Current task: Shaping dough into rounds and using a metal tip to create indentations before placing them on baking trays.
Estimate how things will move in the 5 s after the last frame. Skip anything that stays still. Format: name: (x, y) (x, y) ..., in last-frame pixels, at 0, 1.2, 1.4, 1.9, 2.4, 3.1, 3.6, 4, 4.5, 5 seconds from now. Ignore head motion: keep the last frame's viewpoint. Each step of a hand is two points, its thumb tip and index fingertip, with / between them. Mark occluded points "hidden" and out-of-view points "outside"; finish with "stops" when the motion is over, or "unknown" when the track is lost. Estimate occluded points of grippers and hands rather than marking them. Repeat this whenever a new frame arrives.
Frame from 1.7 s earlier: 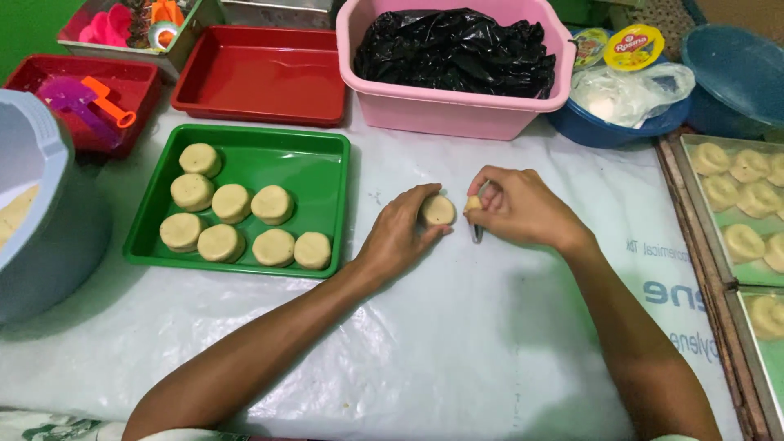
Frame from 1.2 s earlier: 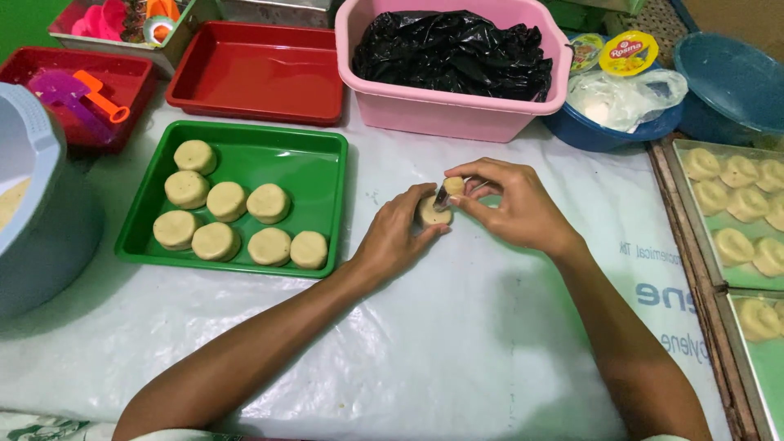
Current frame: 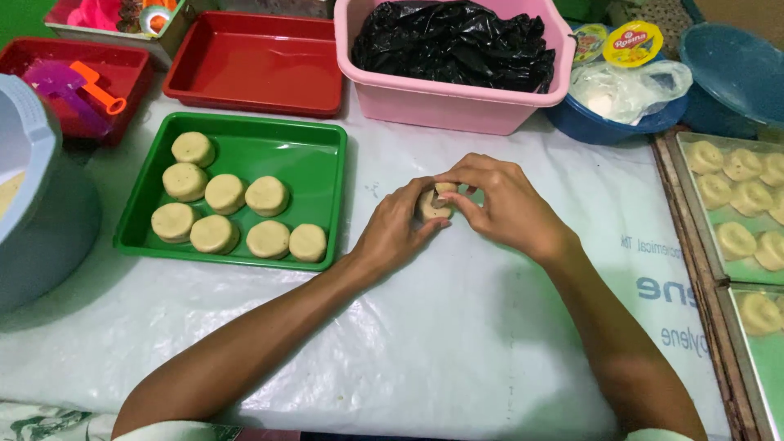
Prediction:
metal piping tip: (441, 196) (438, 201) (438, 201) (442, 197) (446, 200) (448, 196) (459, 270) stops
left hand: (445, 224)/(437, 184) (440, 225)/(435, 181) (442, 225)/(435, 181) (440, 225)/(435, 181) (440, 228)/(435, 182) (447, 226)/(438, 195) (442, 229)/(435, 213) (443, 228)/(436, 212) (432, 206)/(424, 182) (430, 207)/(422, 198)
right hand: (445, 199)/(440, 185) (441, 205)/(431, 196) (443, 203)/(432, 195) (443, 196)/(451, 186) (449, 208)/(453, 194) (451, 199)/(454, 187) (458, 264)/(480, 264) (462, 261)/(466, 255) (480, 201)/(473, 192) (446, 208)/(444, 193)

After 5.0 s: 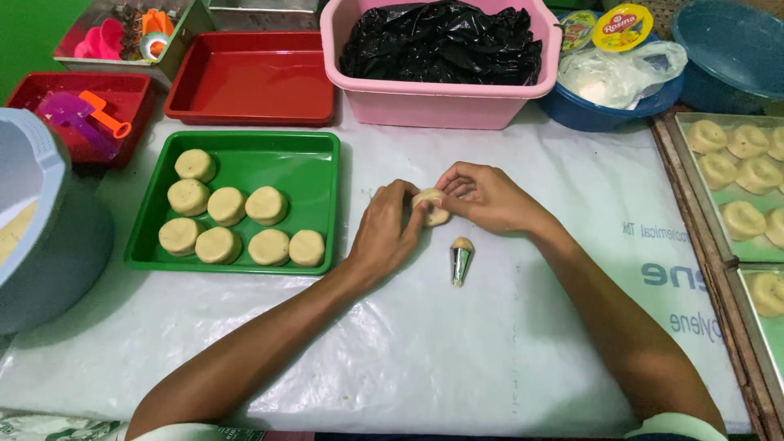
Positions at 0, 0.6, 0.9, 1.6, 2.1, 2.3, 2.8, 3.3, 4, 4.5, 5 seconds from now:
dough round: (431, 207) (448, 178) (598, 139) outside outside outside outside hidden hidden hidden hidden
left hand: (425, 206)/(417, 198) (444, 185)/(406, 140) (551, 232)/(534, 170) outside outside outside (583, 381)/(618, 341) (382, 278)/(390, 255) (353, 260)/(351, 244) (335, 254)/(325, 263) (333, 266)/(328, 263)
right hand: (440, 206)/(438, 192) (449, 173)/(445, 156) (618, 127)/(604, 104) outside outside outside outside (609, 200)/(607, 191) (209, 187)/(211, 176) (176, 175)/(189, 153) (174, 178)/(190, 163)

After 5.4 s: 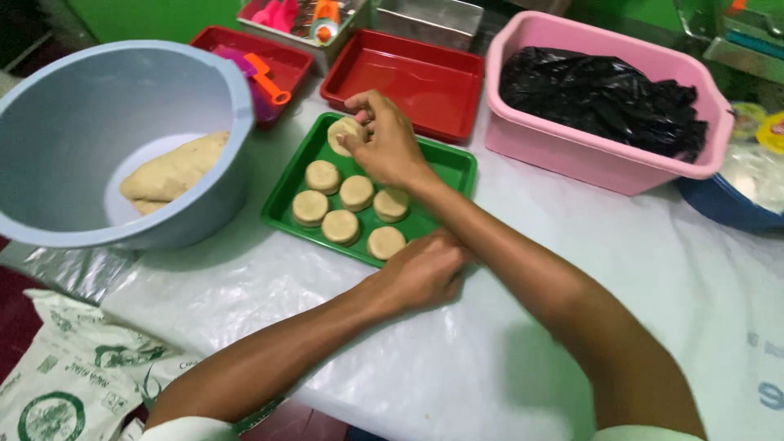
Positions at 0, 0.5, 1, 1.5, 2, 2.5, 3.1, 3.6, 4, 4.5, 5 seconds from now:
metal piping tip: (560, 311) (560, 311) (560, 311) (567, 307) (575, 227) (564, 233) (563, 233) (560, 239) stops
dough round: (345, 136) (559, 234) (566, 245) (557, 241) (554, 245) stops
left hand: (458, 277)/(464, 272) (501, 268)/(515, 253) (560, 260)/(556, 222) (557, 254)/(562, 214) (555, 266)/(556, 212) stops
right hand: (342, 139)/(347, 106) (562, 233)/(560, 213) (587, 283)/(597, 288) (566, 301)/(579, 295) (588, 238)/(585, 214) (581, 243)/(573, 224) (572, 237)/(578, 228) (572, 250)/(568, 244) (571, 241)/(575, 235) (568, 251)/(564, 246) (561, 249)/(573, 249)

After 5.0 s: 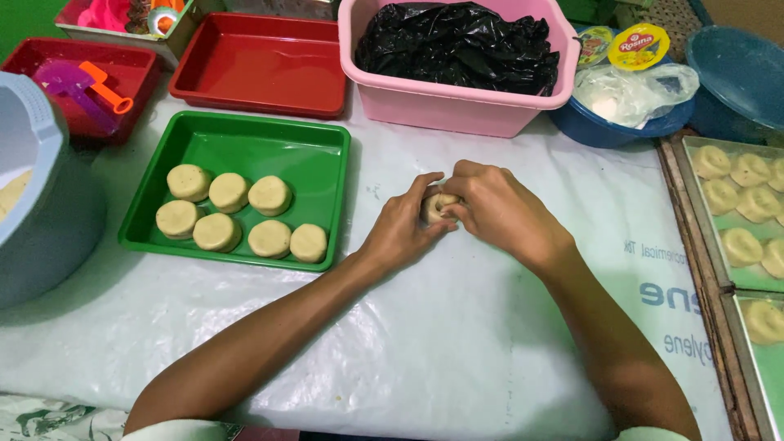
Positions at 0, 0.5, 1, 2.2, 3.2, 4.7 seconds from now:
metal piping tip: (446, 202) (443, 202) (440, 208) (443, 282) (449, 285) (449, 285)
dough round: (440, 209) (438, 207) (437, 212) (446, 211) (443, 211) outside
left hand: (447, 230)/(442, 176) (447, 231)/(443, 179) (453, 232)/(445, 182) (440, 234)/(440, 209) (449, 237)/(438, 216) (639, 305)/(655, 261)
right hand: (449, 212)/(458, 210) (442, 213)/(453, 200) (448, 221)/(439, 204) (448, 280)/(460, 276) (467, 239)/(463, 234) outside

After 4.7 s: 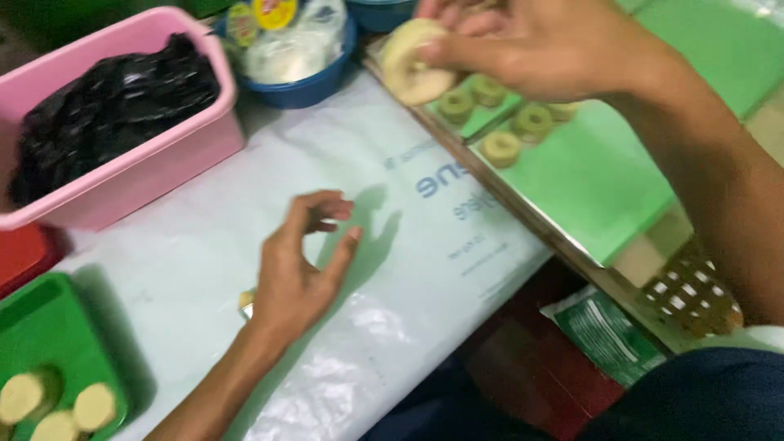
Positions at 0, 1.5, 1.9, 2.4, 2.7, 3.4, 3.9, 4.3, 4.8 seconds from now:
dough round: (418, 61) (535, 191) stops
dough round: (26, 397) (26, 397) (26, 397) (26, 397) (34, 398) (35, 400) (20, 393) (167, 282) (217, 263)
left hand: (357, 238)/(340, 195) (418, 320)/(425, 285) (266, 359)/(264, 322) (164, 361)/(153, 337) (168, 356)/(166, 360) (166, 354)/(175, 350) (169, 350)/(170, 352) (170, 347)/(146, 313) (221, 278)/(173, 243)
right hand: (428, 53)/(427, 28) (544, 143)/(540, 138) (384, 215)/(374, 210) (35, 382)/(38, 376) (1, 436)/outside (7, 432)/outside outside (140, 301)/(120, 277) (206, 261)/(190, 255)

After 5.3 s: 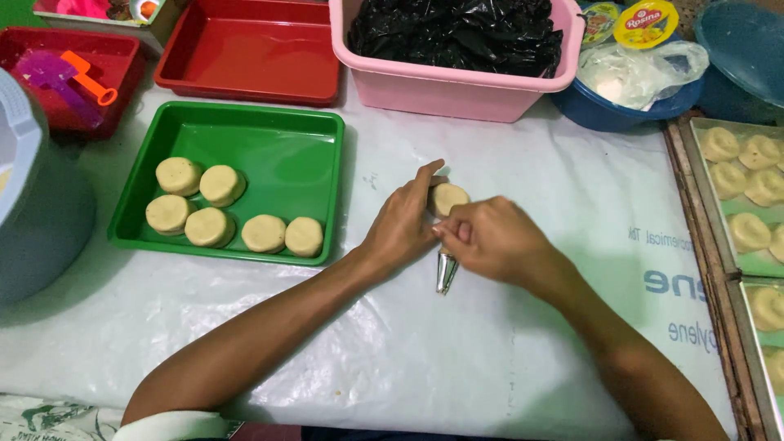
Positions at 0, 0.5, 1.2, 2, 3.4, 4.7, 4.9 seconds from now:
metal piping tip: (446, 272) (451, 272) (470, 177) (450, 194) stops
left hand: (444, 225)/(440, 161) (450, 222)/(444, 157) (454, 224)/(442, 160) (450, 225)/(441, 163) (450, 223)/(441, 164) (447, 226)/(442, 168) (448, 228)/(444, 177)
right hand: (450, 235)/(456, 247) (442, 263)/(450, 248) (479, 181)/(472, 159) (464, 193)/(452, 189) (453, 197)/(448, 200) (458, 204)/(455, 200) (451, 203)/(462, 192)

